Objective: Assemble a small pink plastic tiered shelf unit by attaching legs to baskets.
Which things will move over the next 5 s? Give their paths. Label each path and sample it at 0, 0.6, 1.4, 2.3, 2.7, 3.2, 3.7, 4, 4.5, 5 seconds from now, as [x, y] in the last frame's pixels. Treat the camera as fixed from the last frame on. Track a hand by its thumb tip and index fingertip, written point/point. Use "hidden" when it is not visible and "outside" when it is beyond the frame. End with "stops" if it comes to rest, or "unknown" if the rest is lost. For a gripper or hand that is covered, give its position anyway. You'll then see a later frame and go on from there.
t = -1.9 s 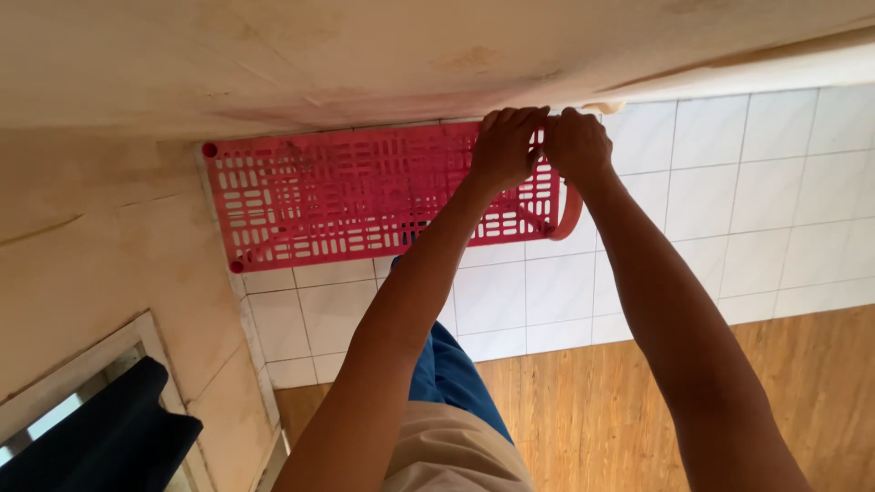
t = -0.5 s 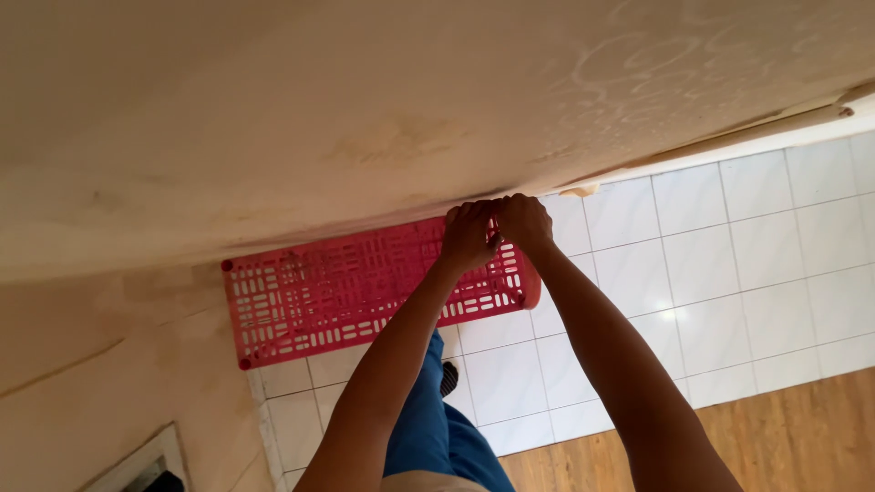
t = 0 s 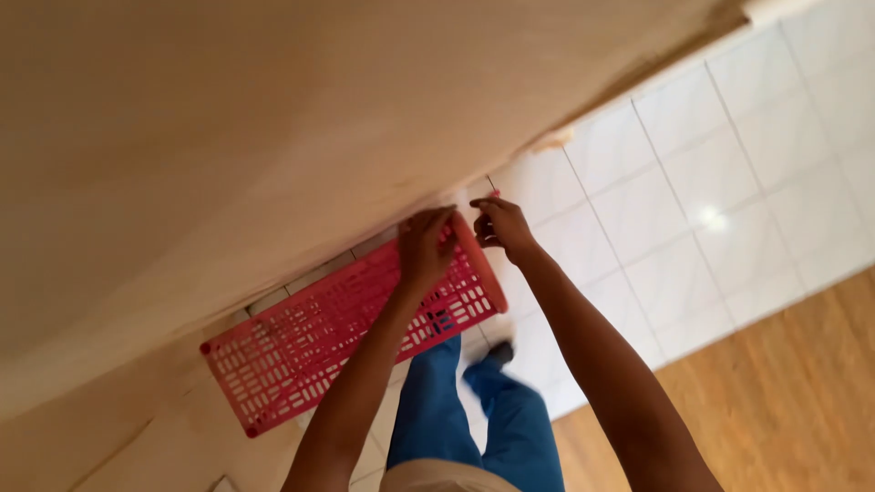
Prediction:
curved pink plastic handle: [494, 194] [494, 194] [494, 194] [494, 194] [494, 194] [537, 221] [673, 211] [636, 245] [333, 450] outside
left hand: [456, 236]/[452, 207] [467, 219]/[457, 208] [508, 213]/[501, 196] [525, 262]/[520, 267] [507, 270]/[504, 275] [522, 268]/[521, 272] [575, 254]/[580, 258] [572, 260]/[581, 251] [360, 421]/[386, 405] [261, 458]/[282, 446]
right hand: [487, 206]/[474, 207] [533, 245]/[521, 248] [519, 235]/[503, 241] [527, 263]/[525, 262] [504, 250]/[501, 239] [536, 260]/[534, 258] [623, 252]/[612, 244] [607, 284]/[596, 269] [377, 459]/[365, 448] outside/[242, 470]

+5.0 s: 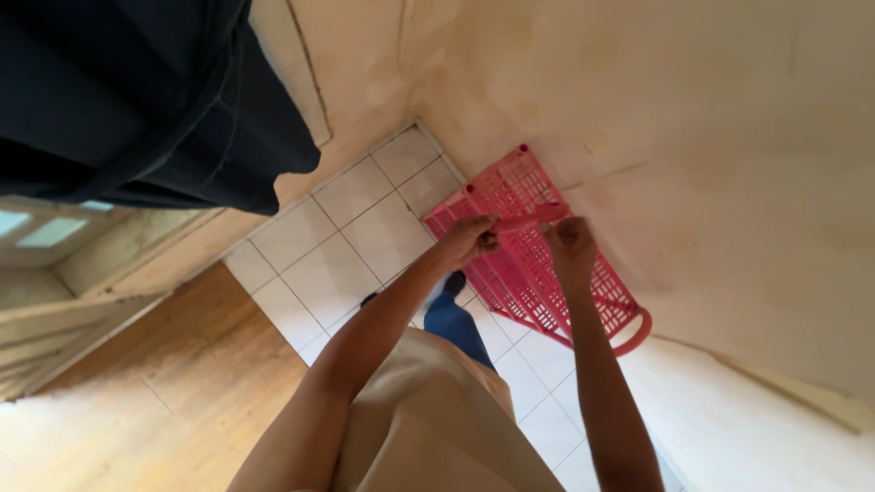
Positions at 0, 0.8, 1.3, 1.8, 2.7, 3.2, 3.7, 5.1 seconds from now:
curved pink plastic handle: [528, 219] [478, 173] [494, 167] [495, 168] [495, 167] [500, 161] [497, 171] [495, 165]
left hand: [493, 216]/[498, 228] [459, 202]/[460, 201] [470, 200]/[469, 201] [470, 198]/[471, 201] [472, 202]/[472, 204] [473, 203]/[473, 205] [474, 204]/[476, 207] [469, 193]/[461, 182]
right hand: [543, 226]/[551, 223] [491, 173]/[493, 166] [472, 185]/[473, 177] [469, 189]/[471, 180] [469, 188]/[465, 179] [468, 194]/[467, 185] [465, 190]/[467, 185] [536, 148]/[520, 138]

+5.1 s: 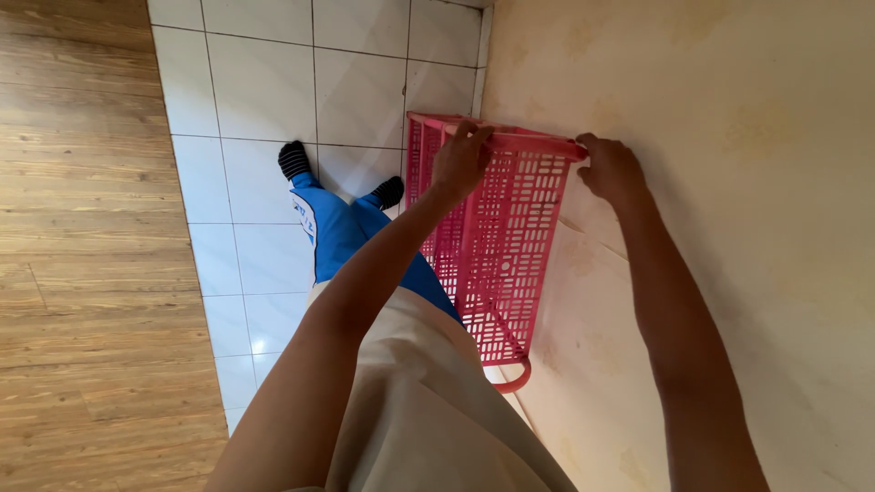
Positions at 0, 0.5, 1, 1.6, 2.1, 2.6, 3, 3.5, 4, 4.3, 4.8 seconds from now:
left hand: [486, 149]/[489, 130] [485, 148]/[487, 132] [484, 146]/[487, 132] [534, 155]/[527, 141] [530, 146]/[531, 144] [525, 154]/[530, 142] [522, 153]/[529, 138] [482, 164]/[490, 128] [475, 165]/[469, 139] [474, 167]/[460, 136] [463, 179]/[455, 153]
right hand: [585, 166]/[581, 141] [583, 151]/[584, 143] [582, 149]/[583, 142] [580, 150]/[583, 147] [574, 152]/[578, 150] [574, 158]/[575, 151] [574, 158]/[576, 149] [562, 174]/[583, 161] [487, 147]/[497, 146] [483, 149]/[494, 151] [471, 202]/[509, 180]

